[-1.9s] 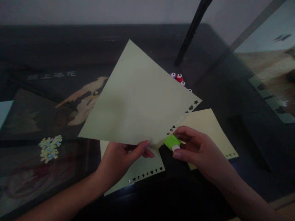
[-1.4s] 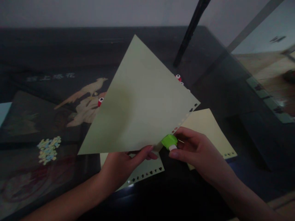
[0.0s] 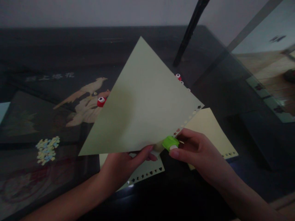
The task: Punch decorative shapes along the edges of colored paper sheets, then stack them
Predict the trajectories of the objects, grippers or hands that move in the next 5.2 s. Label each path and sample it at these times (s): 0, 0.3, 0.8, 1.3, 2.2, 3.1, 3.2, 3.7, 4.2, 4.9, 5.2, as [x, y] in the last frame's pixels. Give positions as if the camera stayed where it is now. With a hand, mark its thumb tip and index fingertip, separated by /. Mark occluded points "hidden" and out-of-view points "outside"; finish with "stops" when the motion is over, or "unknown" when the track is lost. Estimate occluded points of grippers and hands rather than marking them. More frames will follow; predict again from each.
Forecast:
light green paper sheet: [141, 106] [142, 106] [144, 102] [144, 98] [146, 96] [140, 97] [140, 96] [131, 92] [133, 95] [145, 101] [150, 104]
green craft punch: [171, 144] [171, 144] [171, 143] [170, 143] [170, 141] [169, 141] [169, 141] [171, 140] [174, 135] [182, 136] [183, 136]
left hand: [151, 147]/[154, 158] [151, 147]/[153, 159] [152, 147]/[154, 160] [151, 148]/[154, 160] [152, 149]/[154, 158] [150, 144]/[152, 157] [149, 143]/[152, 157] [144, 137]/[147, 150] [144, 137]/[146, 150] [147, 132]/[154, 134] [150, 133]/[158, 133]
right hand: [167, 155]/[167, 142] [167, 155]/[168, 143] [166, 152]/[166, 141] [166, 150]/[165, 140] [167, 148]/[166, 139] [166, 153]/[165, 136] [166, 152]/[164, 135] [169, 151]/[163, 128] [176, 137]/[167, 125] [184, 125]/[174, 135] [186, 125]/[177, 135]

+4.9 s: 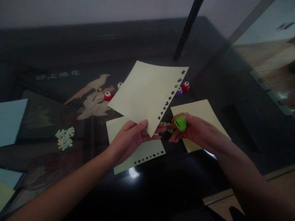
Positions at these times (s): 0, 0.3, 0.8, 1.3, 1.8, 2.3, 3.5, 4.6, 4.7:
light green paper sheet: [147, 93] [152, 96] [150, 96] [132, 91] [125, 89] [128, 92] [142, 105] [204, 125] [202, 125]
green craft punch: [181, 123] [181, 122] [182, 122] [181, 116] [177, 98] [166, 95] hidden [166, 93] [166, 93]
left hand: [151, 120]/[156, 123] [153, 122]/[160, 122] [151, 121]/[157, 120] [144, 116]/[141, 122] [140, 116]/[138, 121] [140, 117]/[141, 117] [125, 111]/[129, 107] [178, 110]/[181, 102] [177, 110]/[180, 104]
right hand: [183, 113]/[174, 123] [184, 113]/[176, 123] [183, 114]/[176, 122] [185, 111]/[174, 109] [177, 102]/[175, 95] [168, 96]/[163, 90] [163, 96]/[161, 94] [215, 116]/[211, 110] [214, 115]/[209, 110]

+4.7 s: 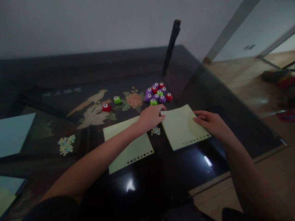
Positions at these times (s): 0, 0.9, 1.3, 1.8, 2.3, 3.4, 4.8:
light green paper sheet: [184, 126] [182, 127] [181, 128] [181, 127] [177, 133] stops
light green paper sheet: [129, 145] [129, 145] [129, 145] [129, 145] [129, 145] [126, 143] [129, 117]
left hand: [164, 116]/[166, 111] [163, 118]/[165, 113] [163, 118]/[165, 114] [163, 115]/[166, 104] [113, 123]/[116, 121] [113, 136]/[111, 126] [114, 136]/[109, 131]
right hand: [193, 119]/[191, 115] [193, 119]/[190, 113] [193, 121]/[191, 112] [193, 118]/[190, 112] [153, 117]/[150, 111] [139, 122]/[138, 122] [141, 113]/[139, 107]

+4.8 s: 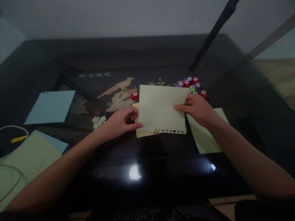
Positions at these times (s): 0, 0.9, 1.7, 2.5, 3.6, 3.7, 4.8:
light green paper sheet: [162, 109] [159, 98] [174, 83] [206, 96] [224, 89] [226, 87] [220, 88]
green craft punch: [146, 90] [146, 90] [146, 90] [146, 90] [178, 121] [178, 123] [179, 118]
yellow paper sheet: [145, 133] [157, 130] [155, 122] [154, 127] stops
left hand: [142, 125]/[137, 120] [139, 117]/[143, 115] [143, 132]/[149, 119] [145, 101]/[147, 96] [182, 126]/[181, 117] [185, 129]/[181, 120] [184, 127]/[182, 119]
right hand: [172, 107]/[170, 101] [172, 109]/[169, 105] [183, 98]/[182, 94] [208, 110]/[207, 108] [219, 111]/[221, 108] [220, 111]/[221, 107] [212, 114]/[215, 113]

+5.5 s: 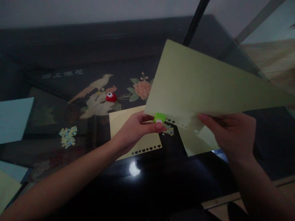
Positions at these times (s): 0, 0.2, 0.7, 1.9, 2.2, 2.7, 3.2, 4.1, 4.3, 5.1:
left hand: [166, 126]/[164, 120] [166, 125]/[163, 120] [165, 122]/[161, 121] [164, 121]/[160, 119] [164, 121]/[160, 118] [163, 120]/[158, 119] [164, 120]/[159, 119] [164, 120]/[158, 119] [164, 119]/[158, 120] [164, 122]/[159, 120]

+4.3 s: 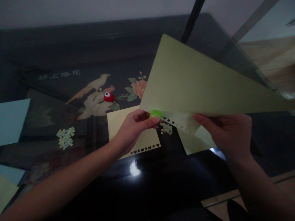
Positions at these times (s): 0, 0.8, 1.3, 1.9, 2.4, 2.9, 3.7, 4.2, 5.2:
light green paper sheet: [197, 84] [197, 89] [213, 155] [221, 127] [219, 112] [228, 108] [234, 112] [236, 112] [245, 108]
green craft punch: [156, 115] [156, 116] [164, 131] [170, 131] [170, 131] [169, 129] [164, 127] [161, 120] [156, 92]
left hand: [161, 118]/[156, 119] [162, 121]/[156, 119] [176, 137]/[173, 131] [177, 136]/[172, 135] [176, 138]/[172, 133] [174, 139]/[171, 125] [162, 135]/[169, 116] [165, 129]/[164, 116] [154, 83]/[153, 84]
right hand: [193, 116]/[192, 118] [195, 120]/[193, 118] [215, 152]/[210, 145] [208, 149]/[209, 145] [204, 141]/[205, 140] [207, 136]/[209, 137] [213, 136]/[213, 137] [219, 137]/[219, 134] [233, 132]/[231, 130]

